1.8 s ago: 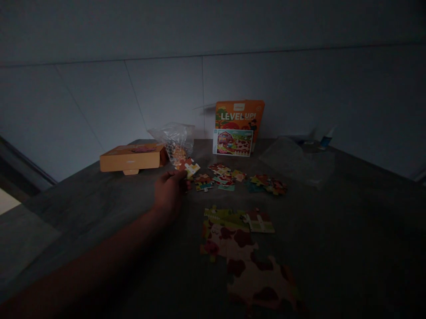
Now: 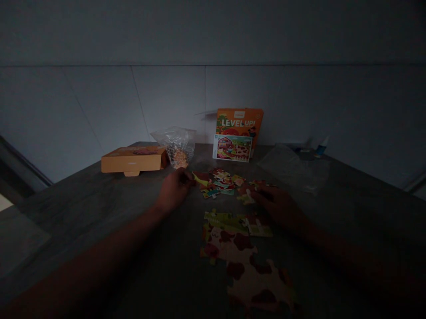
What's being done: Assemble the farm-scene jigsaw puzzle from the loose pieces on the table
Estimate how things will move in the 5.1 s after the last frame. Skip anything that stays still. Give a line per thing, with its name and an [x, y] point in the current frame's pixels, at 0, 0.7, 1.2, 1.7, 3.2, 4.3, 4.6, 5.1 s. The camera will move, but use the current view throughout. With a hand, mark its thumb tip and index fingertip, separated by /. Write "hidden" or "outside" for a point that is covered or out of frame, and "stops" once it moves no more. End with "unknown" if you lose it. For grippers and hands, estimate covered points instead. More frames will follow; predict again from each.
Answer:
brown and cream puzzle piece: [258, 226] hidden hidden [254, 211] [233, 204] stops
yellow-green puzzle piece: [200, 181] [236, 211] [259, 225] [266, 245] [246, 207] [244, 206] stops
left hand: [193, 183]/[192, 181] [224, 219]/[227, 213] [221, 230]/[229, 224] [220, 228]/[228, 225] [193, 193]/[186, 188] [200, 192]/[205, 191] [203, 194]/[203, 197] [200, 193]/[206, 185]
right hand: [252, 192]/[250, 197] [244, 211]/[245, 218] [257, 217]/[270, 225] [259, 237]/[276, 240] [255, 200]/[253, 200] [253, 204]/[247, 201] [253, 205]/[246, 202] [245, 210]/[244, 204]

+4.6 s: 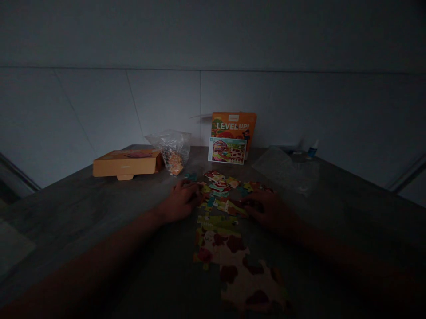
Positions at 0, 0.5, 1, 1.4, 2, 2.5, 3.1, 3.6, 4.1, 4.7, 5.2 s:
yellow-green puzzle piece: [238, 209] [237, 208] [238, 209] [238, 208] [241, 201] [241, 201] hidden hidden hidden [242, 201] [242, 201]
green and pink cow puzzle piece: hidden hidden [205, 192] [204, 193] [203, 192] [199, 186] [230, 210] [227, 217] [228, 220] [222, 235] [205, 290]
left hand: [198, 197]/[198, 200] [195, 196]/[202, 188] [194, 193]/[199, 190] [195, 194]/[199, 193] [195, 196]/[195, 190] [194, 187]/[191, 183] [229, 226]/[221, 223] [228, 228]/[230, 221] [222, 223]/[225, 219] [219, 232]/[216, 226] [208, 289]/[205, 268]
right hand: [247, 207]/[241, 204] [239, 212]/[239, 206] [239, 212]/[239, 205] [240, 212]/[238, 206] [244, 208]/[241, 200] [240, 206]/[241, 201] [236, 215]/[233, 217] [240, 216]/[232, 215] [238, 216]/[242, 225] [238, 227]/[236, 230] [239, 229]/[237, 233]

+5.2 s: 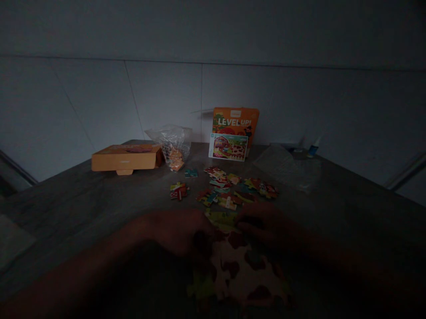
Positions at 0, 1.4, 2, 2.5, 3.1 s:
green and pink cow puzzle piece: [206, 284] [203, 290] [206, 295] hidden hidden
left hand: [210, 284]/[207, 263] [211, 279]/[231, 287] [203, 294]/[227, 287] [200, 285]/[224, 274] [202, 285]/[230, 275]

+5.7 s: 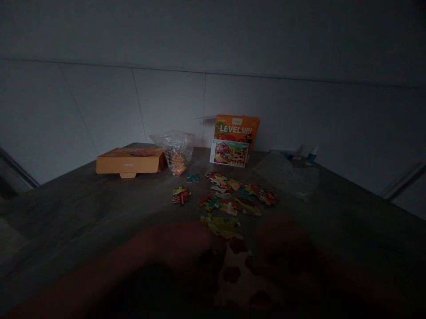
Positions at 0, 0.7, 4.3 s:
teal and white puzzle piece: [211, 204] [211, 204] [226, 212]
left hand: [213, 286]/[226, 276] [208, 210]/[208, 197] [219, 217]/[220, 218]
right hand: [258, 268]/[265, 273] [252, 219]/[263, 230] unknown

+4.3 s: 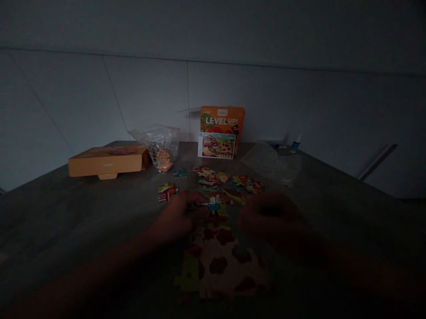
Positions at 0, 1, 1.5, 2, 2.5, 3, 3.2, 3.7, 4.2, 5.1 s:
red barn puzzle piece: [167, 191] [167, 191] [167, 191] [167, 191] [167, 191] [167, 191] [167, 191] [177, 189] [188, 185] [198, 200]
left hand: [205, 210]/[207, 212] [207, 213]/[211, 211] [206, 213]/[217, 198] [208, 218]/[218, 196] [210, 222]/[218, 196] [209, 223]/[216, 197] [209, 221]/[215, 197] [176, 194]/[172, 188] [192, 193]/[188, 172] [203, 214]/[214, 184]

